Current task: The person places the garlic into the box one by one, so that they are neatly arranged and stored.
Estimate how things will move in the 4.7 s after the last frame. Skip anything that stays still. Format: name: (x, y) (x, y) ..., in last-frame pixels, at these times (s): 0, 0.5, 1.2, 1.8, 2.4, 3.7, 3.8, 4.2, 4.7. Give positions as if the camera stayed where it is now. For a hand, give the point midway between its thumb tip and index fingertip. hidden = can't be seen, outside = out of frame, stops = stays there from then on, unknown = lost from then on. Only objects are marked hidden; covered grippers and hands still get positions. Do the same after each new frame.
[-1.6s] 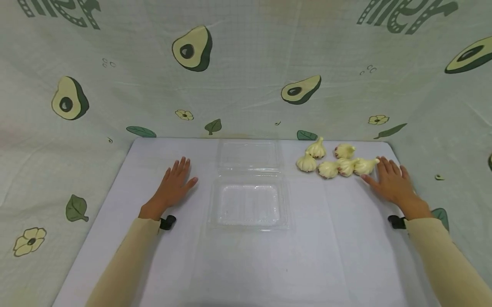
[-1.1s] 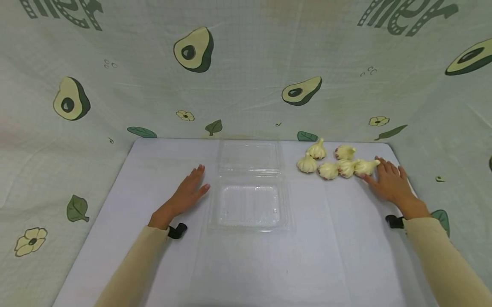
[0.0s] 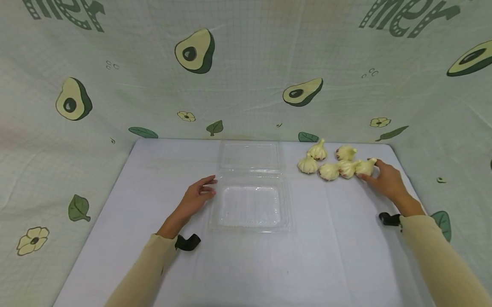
white garlic bulb: (365, 168) (368, 168) (363, 160) (306, 175) (263, 187) (234, 193) stops
right hand: (371, 169) (377, 171) (370, 163) (309, 178) (263, 191) (234, 195) stops

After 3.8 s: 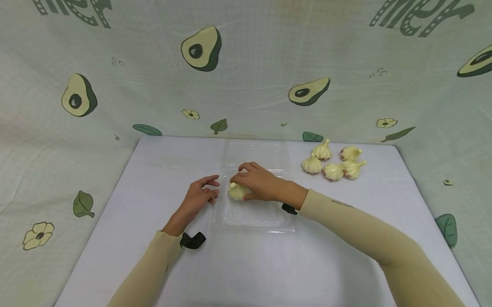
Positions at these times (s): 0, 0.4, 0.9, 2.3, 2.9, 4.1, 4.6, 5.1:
white garlic bulb: (352, 171) (352, 171) (352, 171) (352, 171) (352, 171) (355, 168) (357, 169) (370, 170)
right hand: (238, 195) (238, 196) (239, 194) (353, 175) (370, 173) (359, 169) (362, 171) (375, 173)

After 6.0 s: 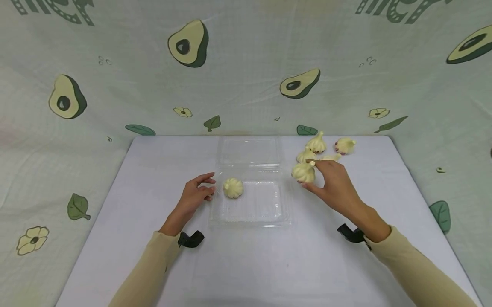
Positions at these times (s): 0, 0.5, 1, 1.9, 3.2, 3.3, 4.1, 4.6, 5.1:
white garlic bulb: (304, 173) (272, 180) (258, 185) (252, 188) stops
right hand: (309, 176) (274, 183) (259, 188) (254, 191) (288, 174) (298, 172) (344, 168) (340, 169) (339, 166)

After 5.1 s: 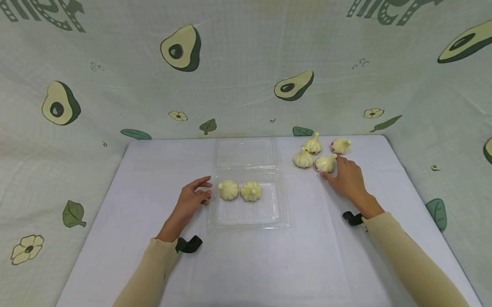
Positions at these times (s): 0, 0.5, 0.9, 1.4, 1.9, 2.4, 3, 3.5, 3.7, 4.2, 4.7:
white garlic bulb: (325, 164) (325, 164) (331, 165) (323, 165) (294, 176) (274, 184) (269, 187) stops
right hand: (334, 167) (331, 167) (337, 167) (329, 170) (299, 179) (277, 187) (273, 189) stops

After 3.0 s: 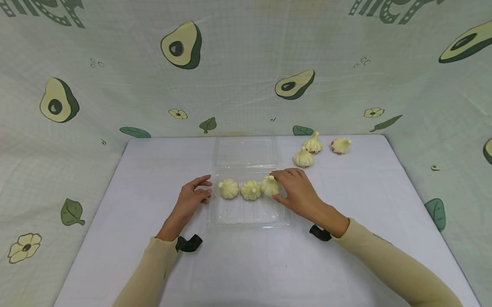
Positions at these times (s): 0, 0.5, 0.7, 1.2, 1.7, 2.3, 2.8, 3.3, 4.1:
right hand: (273, 188) (272, 190) (272, 190) (272, 189) (272, 189) (290, 176) (320, 168) (323, 165) (314, 161)

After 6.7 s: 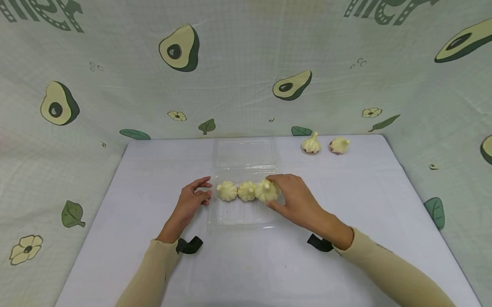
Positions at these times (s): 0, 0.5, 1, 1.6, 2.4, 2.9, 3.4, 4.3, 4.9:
white garlic bulb: (266, 191) (247, 202) (235, 208) (231, 213) stops
right hand: (269, 193) (247, 207) (235, 213) (232, 215) (232, 213) (266, 187) (323, 168) (352, 152) (349, 147)

